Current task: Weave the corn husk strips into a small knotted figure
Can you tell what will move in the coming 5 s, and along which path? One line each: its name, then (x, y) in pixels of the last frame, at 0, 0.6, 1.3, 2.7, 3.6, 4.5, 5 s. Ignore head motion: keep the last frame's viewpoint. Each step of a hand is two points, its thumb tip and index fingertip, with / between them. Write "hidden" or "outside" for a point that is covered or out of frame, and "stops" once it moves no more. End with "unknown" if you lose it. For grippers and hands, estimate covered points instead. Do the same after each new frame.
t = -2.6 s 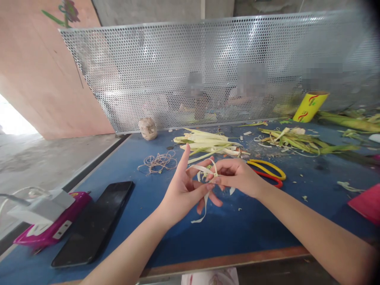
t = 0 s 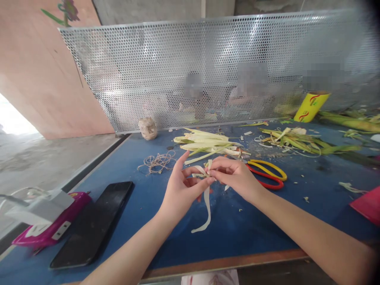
left hand: (214, 178)/(190, 151) (215, 179)/(194, 150) (215, 184)/(190, 148) (210, 181)/(179, 144) (208, 175)/(183, 146) (212, 180)/(187, 146) (209, 177)/(175, 143)
right hand: (208, 174)/(207, 176) (209, 174)/(210, 177) (214, 173)/(208, 173) (214, 171)/(200, 172) (213, 185)/(214, 188) (213, 184)/(206, 185) (213, 179)/(213, 190)

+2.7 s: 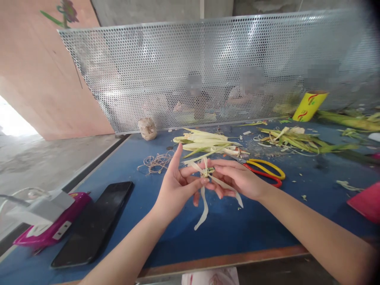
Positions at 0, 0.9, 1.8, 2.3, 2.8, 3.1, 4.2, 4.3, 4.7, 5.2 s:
knotted corn husk strip figure: (207, 174) (208, 176) (210, 181) (210, 176) (212, 175) (210, 176) (206, 179) (205, 178) (203, 173) (204, 174)
left hand: (208, 180)/(178, 144) (207, 175)/(182, 146) (211, 179)/(185, 146) (208, 176)/(174, 143) (212, 178)/(185, 149) (216, 185)/(187, 154) (211, 178)/(187, 148) (208, 175)/(187, 149) (204, 175)/(188, 150) (204, 172)/(183, 150)
right hand: (212, 171)/(199, 171) (212, 185)/(213, 187) (212, 183)/(205, 184) (212, 178)/(212, 189) (212, 177)/(212, 186) (210, 177)/(209, 187) (212, 189)/(198, 166) (211, 183)/(199, 169) (214, 169)/(207, 166) (212, 177)/(206, 160)

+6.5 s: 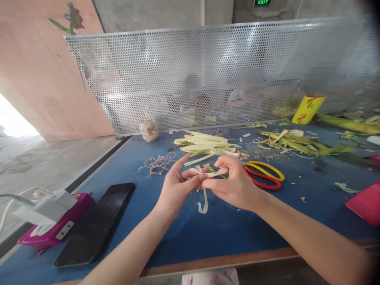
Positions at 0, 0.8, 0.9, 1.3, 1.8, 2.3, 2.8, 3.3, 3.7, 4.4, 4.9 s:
knotted corn husk strip figure: (204, 175) (205, 174) (207, 175) (207, 175) (206, 175) (207, 179) (205, 181) (206, 180) (209, 177) (205, 181) (209, 186)
left hand: (206, 176)/(191, 155) (205, 176)/(187, 151) (206, 177)/(188, 151) (207, 178)/(189, 153) (205, 176)/(188, 154) (207, 179)/(191, 156) (207, 183)/(194, 157) (210, 185)/(199, 160) (212, 183)/(198, 159) (209, 183)/(189, 157) (217, 193)/(192, 158)
right hand: (208, 182)/(206, 180) (210, 171)/(210, 174) (209, 169)/(212, 174) (209, 165)/(218, 175) (213, 185)/(214, 176) (212, 186)/(206, 174) (211, 185)/(209, 188) (211, 180)/(212, 183) (209, 176)/(215, 180) (214, 181)/(205, 181) (210, 188)/(211, 190)

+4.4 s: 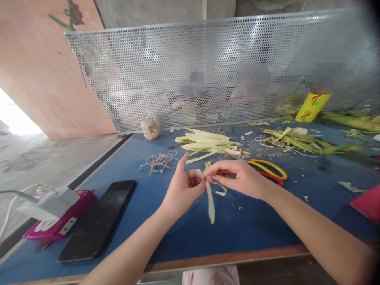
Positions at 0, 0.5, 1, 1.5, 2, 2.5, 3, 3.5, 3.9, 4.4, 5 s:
knotted corn husk strip figure: (207, 179) (211, 184) (216, 193) (220, 191) (219, 190) (215, 188) (213, 188) (212, 190) (211, 190) (214, 186) (210, 180)
left hand: (211, 181)/(190, 154) (219, 191)/(193, 156) (225, 195)/(192, 158) (222, 194)/(193, 154) (221, 194)/(193, 152) (221, 191)/(188, 156) (216, 183)/(191, 160) (213, 185)/(196, 161) (212, 188)/(200, 163) (215, 184)/(203, 166) (211, 178)/(203, 164)
right hand: (215, 179)/(207, 179) (211, 186)/(213, 188) (207, 189)/(211, 186) (209, 167)/(221, 178) (208, 177)/(211, 184) (212, 181)/(213, 182) (217, 183)/(221, 188) (219, 189)/(220, 191) (216, 193)/(219, 194) (218, 189)/(210, 184) (212, 183)/(208, 167)

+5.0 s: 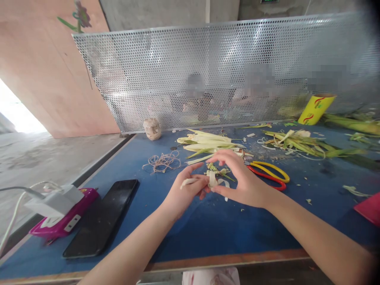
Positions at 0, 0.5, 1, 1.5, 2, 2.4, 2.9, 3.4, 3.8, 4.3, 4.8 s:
knotted corn husk strip figure: (213, 180) (208, 172) (199, 163) (208, 171) (216, 181) (217, 184) (209, 178) (214, 181) (214, 179) (214, 174) (217, 171)
left hand: (213, 178)/(206, 164) (208, 171)/(199, 158) (199, 165)/(190, 154) (208, 173)/(202, 158) (224, 187)/(209, 162) (223, 183)/(216, 169) (217, 178)/(203, 162) (221, 185)/(214, 167) (220, 184)/(198, 152) (213, 179)/(195, 147) (213, 178)/(195, 148)
right hand: (215, 184)/(211, 168) (209, 181)/(209, 187) (225, 180)/(232, 184) (221, 170)/(214, 163) (215, 175)/(214, 177) (213, 171)/(210, 175) (218, 179)/(213, 173) (216, 192)/(210, 182) (211, 185)/(211, 182) (210, 179)/(211, 180) (218, 164)/(219, 168)

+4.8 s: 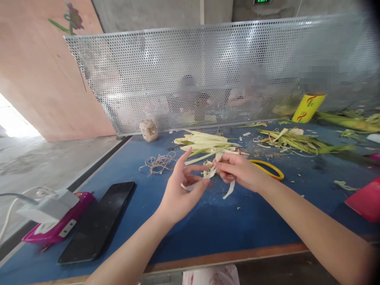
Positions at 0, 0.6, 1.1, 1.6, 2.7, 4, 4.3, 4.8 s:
knotted corn husk strip figure: (212, 171) (208, 182) (207, 174) (208, 171) stops
left hand: (208, 178)/(190, 149) (209, 173)/(189, 153) (199, 171)/(183, 150) (204, 179)/(188, 146) (204, 179)/(192, 146) (203, 183)/(190, 150) (204, 180)/(192, 152) (201, 177)/(187, 150)
right hand: (213, 164)/(214, 168) (204, 182)/(206, 191) (207, 176)/(206, 178) (208, 170)/(210, 172) (207, 170)/(210, 175) (211, 165)/(210, 175) (209, 171)/(210, 174) (211, 165)/(211, 173)

